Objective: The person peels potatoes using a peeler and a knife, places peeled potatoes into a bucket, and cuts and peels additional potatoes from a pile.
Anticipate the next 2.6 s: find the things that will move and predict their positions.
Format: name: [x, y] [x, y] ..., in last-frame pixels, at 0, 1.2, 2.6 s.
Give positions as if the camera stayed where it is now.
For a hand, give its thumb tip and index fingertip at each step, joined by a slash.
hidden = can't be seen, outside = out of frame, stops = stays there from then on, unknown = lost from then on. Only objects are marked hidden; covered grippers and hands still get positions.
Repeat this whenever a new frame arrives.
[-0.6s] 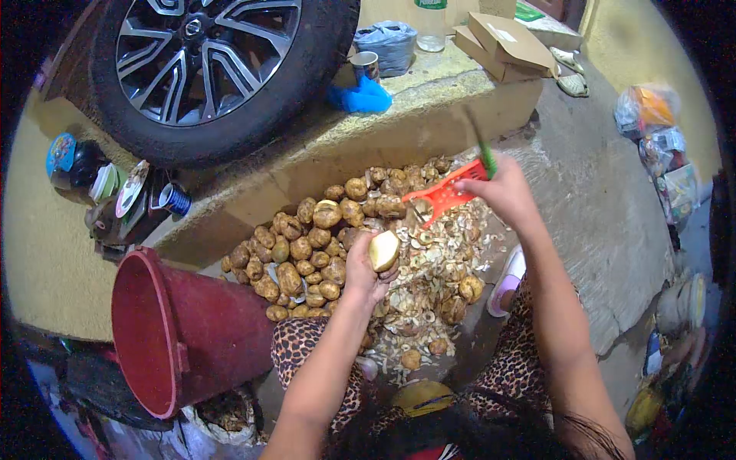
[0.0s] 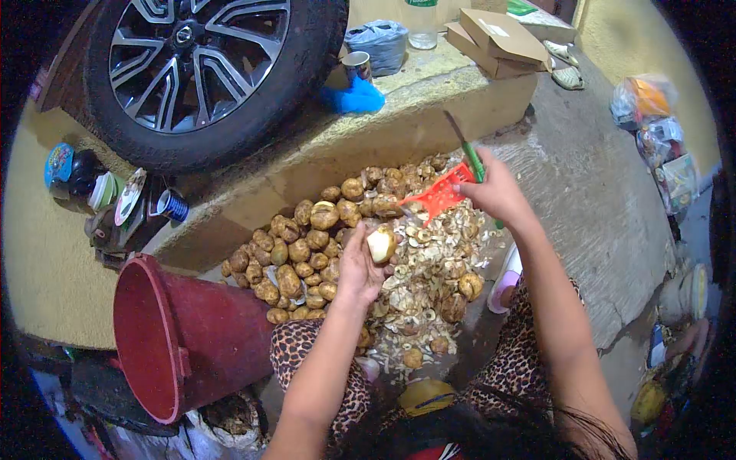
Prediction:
orange plastic peeler: [440, 194] [433, 187] [425, 197]
green-handled knife: [475, 163] [467, 158] [461, 169]
left hand: [360, 221]/[385, 231] [363, 220]/[383, 231] [374, 227]/[400, 248]
right hand: [456, 184]/[466, 164] [436, 180]/[447, 160] [433, 186]/[446, 174]

